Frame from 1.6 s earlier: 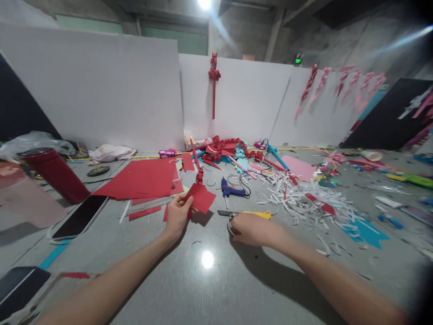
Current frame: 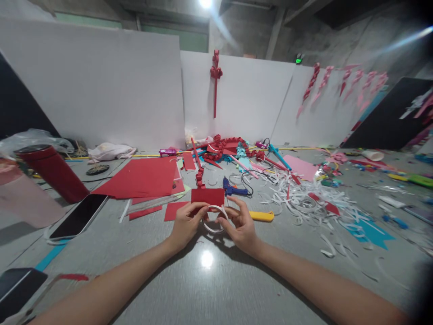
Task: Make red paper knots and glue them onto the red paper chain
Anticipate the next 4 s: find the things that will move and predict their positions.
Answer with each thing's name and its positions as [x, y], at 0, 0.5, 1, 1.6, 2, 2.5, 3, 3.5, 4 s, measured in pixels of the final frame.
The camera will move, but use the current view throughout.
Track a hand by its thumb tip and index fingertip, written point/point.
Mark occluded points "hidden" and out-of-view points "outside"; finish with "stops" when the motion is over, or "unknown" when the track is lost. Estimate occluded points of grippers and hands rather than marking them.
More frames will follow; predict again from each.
small red paper rectangle: [208, 198] [200, 194] [214, 202] [215, 201] [213, 202] [216, 202] [215, 204] [215, 209] [216, 208]
thin white tape roll: [215, 218] [218, 211] [225, 214] [222, 214] [221, 215] [222, 215] [223, 215] stops
left hand: [207, 207]/[210, 207] [197, 200]/[202, 199] [206, 214]/[207, 194] [208, 214]/[211, 212] [208, 213]/[211, 208] [209, 213]/[213, 211] [210, 215]/[214, 214] [211, 215]/[216, 215] [211, 216]/[216, 217]
right hand: [221, 221]/[227, 200] [221, 214]/[222, 213] [218, 219]/[219, 218] [216, 220]/[218, 217] [219, 221]/[216, 219] [218, 223]/[216, 226] [219, 223]/[217, 224] stops

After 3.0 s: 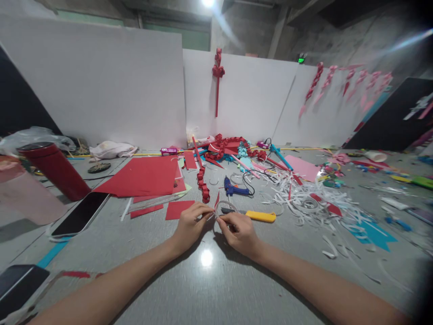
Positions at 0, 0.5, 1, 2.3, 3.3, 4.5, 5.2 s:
thin white tape roll: [225, 214] [226, 213] [227, 213] [227, 213] [229, 214] [231, 212] [233, 212]
left hand: [211, 214]/[215, 213] [212, 215]/[217, 215] [213, 216]/[217, 216] [216, 219]/[217, 221] [202, 202]/[202, 207] stops
right hand: [220, 222]/[218, 224] [221, 220]/[220, 222] [221, 219]/[221, 222] [221, 219]/[223, 224] [225, 207]/[226, 210] [227, 203]/[226, 199] [229, 203]/[225, 198]

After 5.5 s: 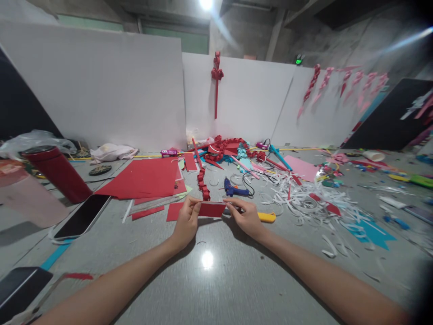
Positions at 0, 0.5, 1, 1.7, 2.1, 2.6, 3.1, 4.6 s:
small red paper rectangle: [212, 210] [211, 215] [210, 227] [217, 241] [220, 235] [217, 227] [218, 231] [218, 235]
yellow utility knife: [261, 217] [261, 217] [261, 217] [261, 217] [261, 217] [251, 207] [232, 221] [234, 221]
left hand: [201, 202]/[201, 206] [201, 201]/[201, 202] [216, 214]/[213, 221] [224, 221]/[218, 230] [219, 216]/[217, 230] [214, 213]/[214, 223] [215, 217]/[212, 229] [217, 217]/[212, 230]
right hand: [229, 205]/[224, 202] [229, 204]/[226, 206] [224, 211]/[222, 212] [226, 213]/[221, 211] [235, 200]/[231, 199] [258, 210]/[256, 211] [241, 223]/[235, 226] [241, 223]/[238, 229]

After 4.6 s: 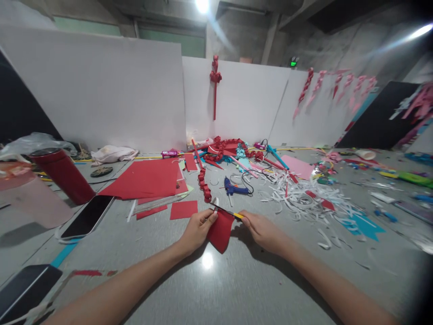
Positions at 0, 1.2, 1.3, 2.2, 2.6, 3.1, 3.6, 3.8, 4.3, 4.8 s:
small red paper rectangle: [221, 230] [232, 222] [232, 226] [227, 222] [214, 202] [214, 209] [218, 210] [220, 206] [224, 214] [224, 215]
thin white tape roll: hidden hidden hidden [244, 231] [251, 222] [236, 231] [240, 238] [239, 238] [235, 245] [233, 246]
yellow utility knife: [236, 215] [259, 196] [256, 199] [257, 201] [263, 197] [246, 204] [242, 208] [242, 207] [237, 220] [238, 216]
left hand: [219, 214]/[214, 226] [222, 236]/[229, 209] [219, 229]/[232, 214] [221, 226]/[230, 221] [214, 207]/[215, 219] [213, 214]/[203, 193] [215, 214]/[209, 193] [219, 220]/[229, 221] [230, 232]/[235, 235] [229, 232]/[233, 235]
right hand: [242, 219]/[239, 225] [245, 207]/[253, 213] [243, 209]/[250, 214] [245, 216]/[255, 218] [251, 210]/[255, 209] [239, 217]/[235, 215] [235, 221]/[234, 222] [236, 221]/[235, 222] [231, 232]/[236, 231] [231, 232]/[235, 231]

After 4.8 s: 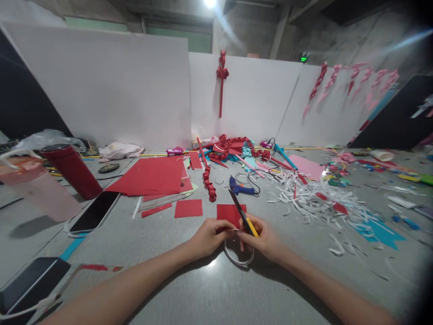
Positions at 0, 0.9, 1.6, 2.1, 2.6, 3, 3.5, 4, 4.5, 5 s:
small red paper rectangle: [230, 215] [230, 213] [216, 198] [219, 210] [220, 223] [222, 227] [219, 224] [224, 210] stops
thin white tape roll: [239, 247] [238, 244] [230, 218] [230, 215] [227, 221] [227, 221] [232, 225] [234, 225] stops
yellow utility knife: [245, 218] [251, 214] [256, 216] stops
left hand: [234, 233]/[239, 236] [235, 230]/[237, 234] [225, 214]/[227, 213] [219, 210]/[206, 194] [217, 206]/[221, 210] [222, 210]/[222, 206] [216, 205]/[216, 206] [222, 211]/[224, 212] [229, 217]/[231, 220] [229, 217]/[231, 220]
right hand: [237, 233]/[241, 232] [238, 230]/[244, 226] [238, 211]/[235, 222] [230, 214]/[232, 225] [227, 221]/[230, 234] [227, 222]/[228, 234] [230, 222]/[235, 239] stops

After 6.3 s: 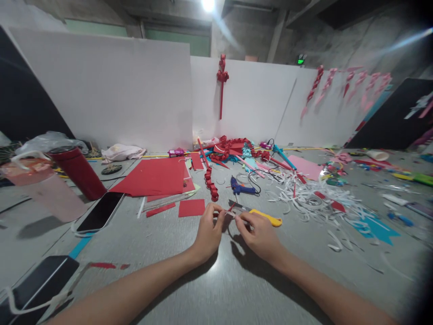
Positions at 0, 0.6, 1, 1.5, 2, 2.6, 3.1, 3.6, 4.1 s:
small red paper rectangle: [226, 213] [224, 212] [224, 210] [224, 210] [224, 210] [226, 213] [232, 220] [231, 243] [229, 229]
thin white tape roll: [236, 227] [239, 222] [241, 218] [241, 216] [243, 215] [248, 215] [254, 216] [245, 220] [244, 202]
left hand: [225, 211]/[225, 215] [216, 204]/[217, 209] [214, 203]/[214, 209] [214, 202]/[214, 209] [214, 202]/[213, 208] [213, 200]/[212, 207] [216, 206]/[214, 202] [234, 219]/[238, 226] [228, 211]/[231, 221]
right hand: [235, 218]/[240, 230] [238, 213]/[239, 219] [240, 210]/[242, 216] [242, 208]/[241, 212] [243, 207]/[242, 210] [244, 206]/[242, 210] [250, 208]/[248, 216] [243, 221]/[241, 227] [244, 207]/[240, 204]

